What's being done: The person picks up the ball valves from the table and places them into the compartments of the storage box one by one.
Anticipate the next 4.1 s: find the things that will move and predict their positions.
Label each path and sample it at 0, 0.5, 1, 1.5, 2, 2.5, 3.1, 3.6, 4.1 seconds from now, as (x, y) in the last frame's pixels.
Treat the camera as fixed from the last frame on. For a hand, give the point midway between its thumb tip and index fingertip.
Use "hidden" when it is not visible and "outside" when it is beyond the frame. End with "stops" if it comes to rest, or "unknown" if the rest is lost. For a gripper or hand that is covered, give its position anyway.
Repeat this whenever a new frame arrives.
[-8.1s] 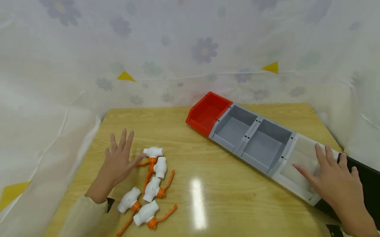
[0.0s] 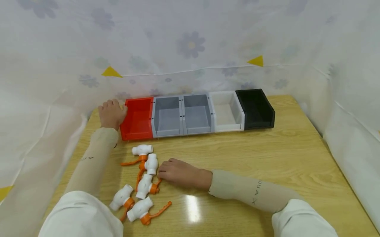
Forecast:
white ball valve with orange handle: (148, 186) (149, 187) (150, 187) (155, 186) (167, 181) (187, 152) (225, 125) (252, 111) (256, 107)
right hand: (162, 178) (163, 179) (165, 179) (170, 178) (183, 174) (204, 153) (240, 136) (259, 125) (258, 117)

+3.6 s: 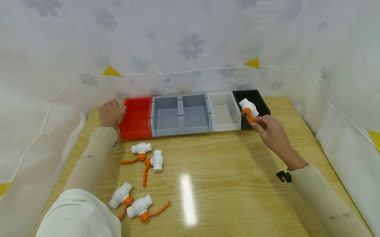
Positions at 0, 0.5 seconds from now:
right hand: (255, 124) (254, 116)

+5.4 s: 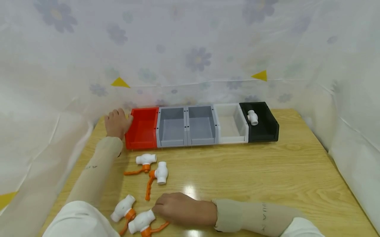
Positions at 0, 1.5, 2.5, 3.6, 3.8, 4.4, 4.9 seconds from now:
white ball valve with orange handle: (144, 224) (143, 225) (148, 220) (203, 151) (210, 144) (235, 123) (232, 114)
right hand: (160, 211) (161, 236) (165, 229) (213, 166) (221, 158) (237, 134) (231, 123)

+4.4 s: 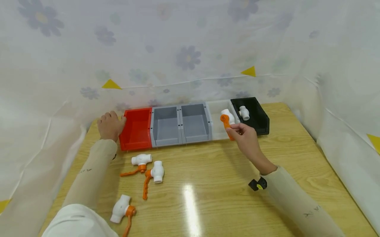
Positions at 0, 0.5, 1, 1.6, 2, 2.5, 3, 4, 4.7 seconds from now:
white ball valve with orange handle: (227, 118) (223, 111) (219, 113) (219, 116) stops
right hand: (229, 129) (223, 120) (219, 121) (217, 124) (218, 125) (218, 125) (217, 125) (182, 140) (152, 194)

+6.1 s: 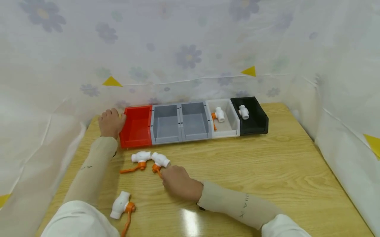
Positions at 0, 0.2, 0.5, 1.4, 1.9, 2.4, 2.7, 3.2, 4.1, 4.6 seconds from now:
white ball valve with orange handle: (159, 163) (160, 160) (160, 160) (164, 160) (174, 155) (193, 133) (198, 125) (194, 116) (193, 120) (192, 119)
right hand: (168, 180) (173, 175) (173, 173) (170, 174) (179, 172) (194, 150) (197, 140) (193, 129) (191, 130) (189, 129)

